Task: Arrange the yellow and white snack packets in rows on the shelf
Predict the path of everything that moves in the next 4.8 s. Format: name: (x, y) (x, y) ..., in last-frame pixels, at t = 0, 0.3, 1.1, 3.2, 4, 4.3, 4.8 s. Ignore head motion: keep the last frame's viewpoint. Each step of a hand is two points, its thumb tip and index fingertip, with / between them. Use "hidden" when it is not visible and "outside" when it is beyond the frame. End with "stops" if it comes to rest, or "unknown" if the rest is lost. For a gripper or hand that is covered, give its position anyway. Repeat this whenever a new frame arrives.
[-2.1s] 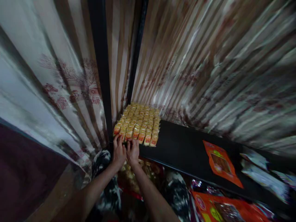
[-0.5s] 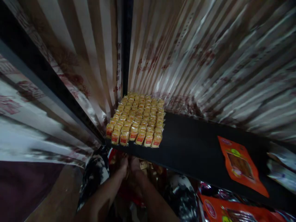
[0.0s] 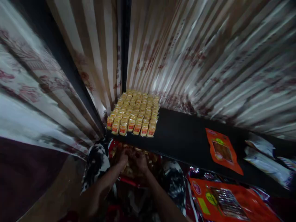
yellow snack packet with red label: hidden (133, 157) (133, 141) (130, 129) stops
right hand: (131, 153)/(132, 154) (136, 155)/(136, 157) (134, 147)/(134, 142) unknown

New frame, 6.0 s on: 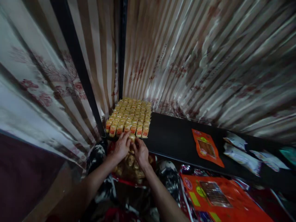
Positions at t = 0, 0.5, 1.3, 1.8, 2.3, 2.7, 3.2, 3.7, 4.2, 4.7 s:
yellow snack packet with red label: (132, 138) (133, 133) stops
yellow snack packet with red label: hidden hidden hidden hidden hidden (137, 160) (138, 155) (140, 146) (140, 136) (140, 134)
left hand: (129, 140)/(131, 132) (128, 146)/(133, 139) (128, 147)/(132, 137) (131, 168)/(135, 165) unknown
right hand: (134, 143)/(134, 139) (135, 138)/(135, 138) (135, 142)/(133, 137) (140, 168)/(139, 168) (139, 168)/(137, 167) (139, 164)/(138, 160) (143, 156)/(140, 153) (142, 150)/(141, 147) (142, 140)/(142, 136) (143, 139)/(143, 139)

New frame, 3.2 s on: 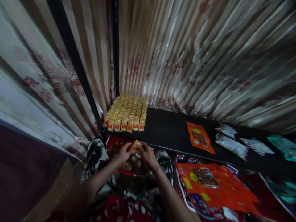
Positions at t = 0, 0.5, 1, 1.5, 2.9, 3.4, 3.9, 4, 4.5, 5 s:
yellow snack packet with red label: (135, 146) (137, 137) (136, 129) stops
yellow snack packet with red label: hidden hidden hidden hidden hidden (133, 150) (136, 148) (139, 147) (143, 130) (142, 126)
left hand: (131, 150)/(133, 145) (134, 142)/(135, 138) (131, 137)/(133, 133) (132, 136)/(136, 131) (130, 162)/(134, 159) (129, 159)/(130, 154) (133, 156)/(135, 152) (135, 153)/(137, 148) (136, 138)/(139, 132) (135, 137)/(138, 129)
right hand: (139, 146)/(137, 144) (138, 141)/(138, 138) (138, 132)/(138, 128) (139, 131)/(139, 131) (134, 154)/(132, 151) (135, 152)/(134, 149) (138, 152)/(138, 147) (140, 151)/(140, 145) (145, 133)/(145, 128) (143, 130)/(144, 124)

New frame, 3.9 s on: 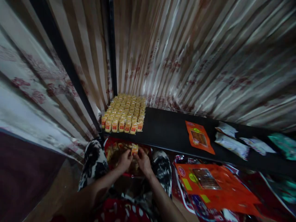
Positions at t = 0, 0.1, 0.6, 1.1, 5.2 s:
yellow snack packet with red label: (135, 149) (137, 148) (141, 131) (140, 127) (140, 127)
left hand: (131, 157)/(133, 153) (133, 154)/(135, 149) (134, 139)/(137, 133) (133, 138)/(136, 130) (140, 139)/(143, 129)
right hand: (136, 153)/(136, 148) (137, 152)/(138, 146) (143, 134)/(143, 129) (141, 130)/(142, 125) (155, 106)/(149, 105)

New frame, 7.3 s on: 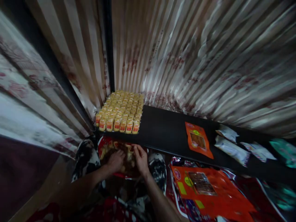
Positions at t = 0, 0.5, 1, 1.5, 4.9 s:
yellow snack packet with red label: hidden hidden (124, 154) (128, 152) (145, 102)
left hand: (122, 160)/(126, 156) (119, 156)/(121, 156) (120, 156)/(125, 153) (122, 153)/(127, 149) (157, 117)/(157, 116)
right hand: (135, 147)/(131, 147) (122, 157)/(122, 157) (123, 154)/(123, 154) (131, 153)/(131, 154) (152, 116)/(152, 114)

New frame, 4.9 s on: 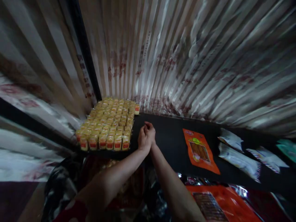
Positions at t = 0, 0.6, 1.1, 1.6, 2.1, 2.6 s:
yellow snack packet with red label: hidden hidden hidden (126, 177) (127, 180) (142, 148)
left hand: (149, 128)/(150, 126) (126, 182)/(131, 179) unknown
right hand: (144, 126)/(144, 123) (133, 180)/(128, 174) (136, 173)/(133, 167) (132, 183)/(129, 175) (129, 187)/(129, 176) (143, 153)/(142, 149)

